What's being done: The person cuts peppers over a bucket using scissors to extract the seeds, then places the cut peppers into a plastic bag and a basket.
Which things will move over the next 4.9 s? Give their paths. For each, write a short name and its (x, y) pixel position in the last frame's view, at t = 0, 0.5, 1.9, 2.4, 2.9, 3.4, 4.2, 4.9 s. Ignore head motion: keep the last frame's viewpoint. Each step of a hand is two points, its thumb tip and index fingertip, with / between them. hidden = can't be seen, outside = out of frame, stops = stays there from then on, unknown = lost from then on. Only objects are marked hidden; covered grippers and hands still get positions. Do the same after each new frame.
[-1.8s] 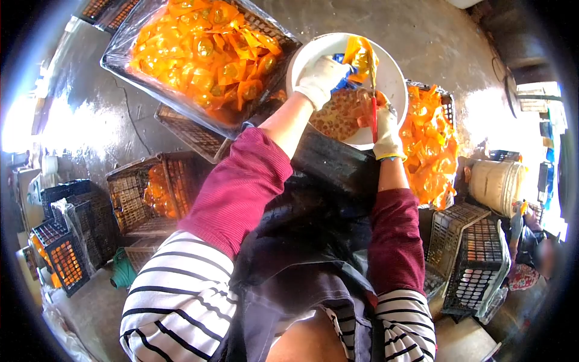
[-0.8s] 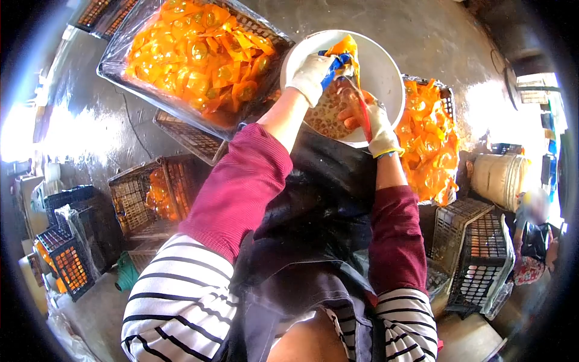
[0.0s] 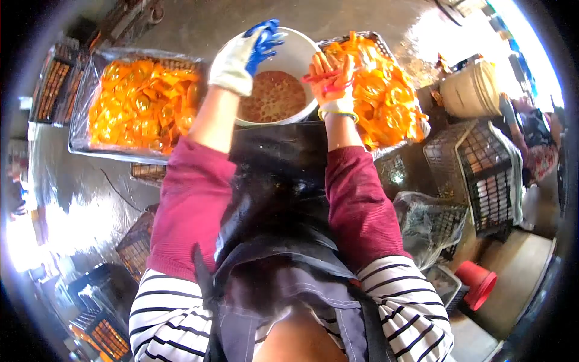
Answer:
red-handled scissors: (339, 72) (343, 68) (318, 58) (314, 58) (311, 60) (309, 57) (308, 59) (273, 83)
left hand: (261, 30)/(272, 28) (159, 79)/(171, 72) (147, 80)/(126, 70) (158, 103)/(154, 101) (141, 80)/(134, 72) (155, 76)/(153, 83) (214, 63)/(204, 57) (227, 52)/(230, 53)
right hand: (345, 58)/(323, 57) (347, 57)/(329, 56) (327, 45)/(317, 44) (317, 44)/(310, 46) (309, 45)/(299, 47) (307, 45)/(297, 47) (302, 52)/(289, 56) (264, 87)/(263, 86)

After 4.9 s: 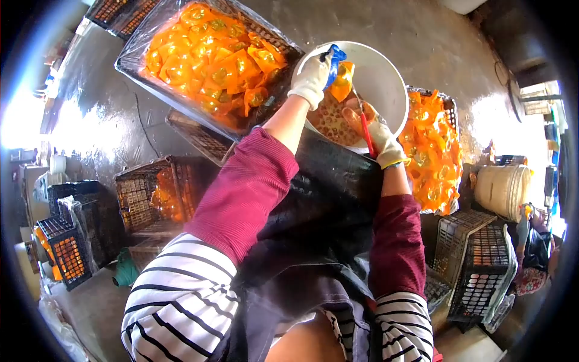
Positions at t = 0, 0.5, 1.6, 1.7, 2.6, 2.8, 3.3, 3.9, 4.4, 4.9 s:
red-handled scissors: (361, 110) (360, 110) (437, 187) (437, 188) (424, 186) (425, 188) (423, 180) stops
orange pepper piece: (342, 81) (343, 79) (436, 161) (438, 163) (431, 162) (428, 161) (423, 164) (420, 165) stops
left hand: (330, 54)/(329, 56) (332, 53)/(331, 53) (436, 153)/(435, 153) (441, 154)/(440, 156) (427, 163)/(429, 159) (423, 162)/(425, 161) (417, 164)/(413, 166) (413, 165)/(408, 164) (410, 165)/(406, 163) (411, 162)/(406, 159)
right hand: (352, 110)/(349, 107) (349, 111)/(352, 107) (432, 184)/(429, 178) (434, 184)/(427, 181) (417, 189)/(415, 187) (418, 191)/(418, 186) (417, 181)/(417, 180) (420, 183)/(419, 180) (420, 185)/(418, 181) (418, 190)/(419, 186)

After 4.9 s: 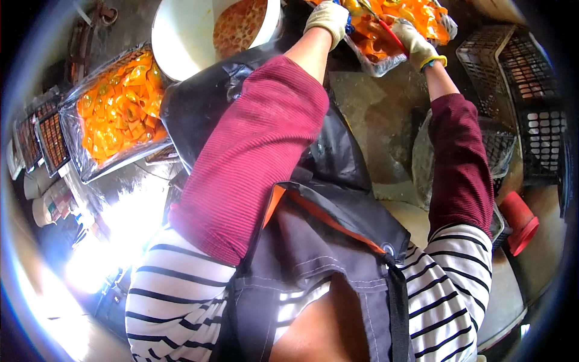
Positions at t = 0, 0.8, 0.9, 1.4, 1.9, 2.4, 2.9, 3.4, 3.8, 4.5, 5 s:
red-handled scissors: (378, 20) (390, 15) (390, 15) (384, 17) (420, 36) (417, 16) outside hidden hidden (417, 2) outside
orange pepper piece: (356, 7) (367, 3) (366, 5) (363, 6) hidden hidden hidden hidden hidden hidden hidden
orange pepper piece: hidden hidden hidden hidden hidden hidden hidden hidden hidden (112, 121) (184, 2)
left hand: (339, 9)/(337, 11) outside outside outside/(349, 6) outside outside (113, 88)/(122, 75) (117, 151)/(119, 139) (120, 126)/(109, 126) (115, 117)/(108, 111) (160, 13)/outside
right hand: (378, 32)/(377, 27) (378, 15)/(374, 28) (377, 15)/(372, 29) (378, 22)/(370, 24) (411, 39)/(413, 45) (388, 29)/(390, 30) (409, 0)/(417, 9) (412, 16)/(412, 20) outside (419, 9)/(412, 5) outside

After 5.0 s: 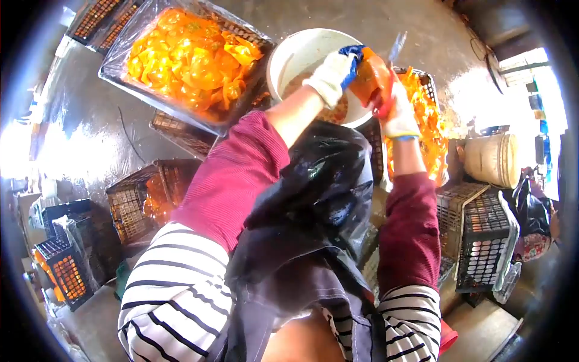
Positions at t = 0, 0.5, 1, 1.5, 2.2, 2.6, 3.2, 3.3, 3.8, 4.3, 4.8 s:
red-handled scissors: (391, 68) (381, 59) (406, 99) (382, 92) (373, 91) (368, 93) (352, 81) (352, 81) (360, 84) (360, 79) (436, 110)
orange pepper piece: (365, 71) (364, 64) (339, 50) (355, 65) (357, 63) (351, 60) (341, 49) (343, 50) (346, 49) (345, 55) (433, 79)
left hand: (355, 60)/(356, 51) (369, 79)/(368, 61) (337, 46)/(341, 46) (353, 62)/(348, 60) (342, 72)/(337, 75) (330, 59)/(330, 56) (329, 54)/(327, 56) (326, 59)/(324, 57) (340, 50)/(346, 53) (344, 65)/(337, 58) (323, 71)/(329, 76)
right hand: (388, 76)/(375, 68) (379, 62)/(374, 59) (404, 102)/(401, 96) (376, 96)/(375, 100) (360, 88)/(361, 83) (352, 86)/(356, 86) (345, 79)/(341, 87) (346, 80)/(341, 87) (353, 86)/(353, 90) (355, 81)/(363, 79) (433, 114)/(428, 109)

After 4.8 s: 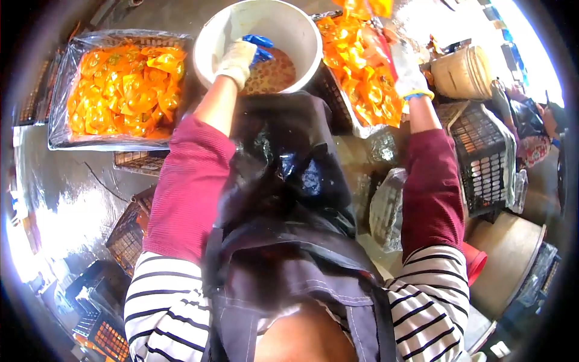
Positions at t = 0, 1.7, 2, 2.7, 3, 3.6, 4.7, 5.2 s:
red-handled scissors: (382, 38) (225, 51) (233, 53) (234, 57) (234, 55) (244, 51) (244, 42) (234, 30)
clear plastic bag of cut peppers: (364, 72) (364, 72) (364, 72) (379, 85) (382, 79) (374, 74) (368, 47) (337, 18)
left hand: (251, 44)/(259, 45) (221, 30)/(232, 29) (233, 28)/(245, 30) (237, 32)/(248, 36) (237, 30)/(250, 34) (246, 27)/(258, 30) (246, 16)/(254, 19) (231, 9)/(237, 15)
right hand: (380, 44)/(373, 40) (363, 129)/(366, 120) (393, 134)/(391, 137) (377, 129)/(376, 124) (395, 100)/(392, 92) (398, 45)/(394, 43) outside outside

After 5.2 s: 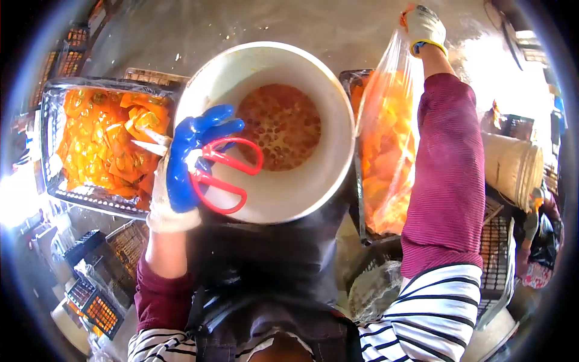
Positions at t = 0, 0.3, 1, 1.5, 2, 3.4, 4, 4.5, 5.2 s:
red-handled scissors: (199, 162) (199, 151) (192, 157) (188, 161) (194, 163) (211, 159) (207, 155) (204, 161) (189, 158)
clear plastic bag of cut peppers: (389, 140) (387, 135) (393, 165) (408, 162) (397, 156) (415, 169) (400, 152) (406, 155) (384, 150)
right hand: (405, 18)/(408, 16) (392, 22)/(398, 11) (370, 123)/(363, 105) (498, 112)/(496, 109) (427, 228)/(434, 221) (458, 96)/(446, 86) (451, 90)/(452, 85) (421, 176)/(420, 159) (391, 55)/(398, 57)

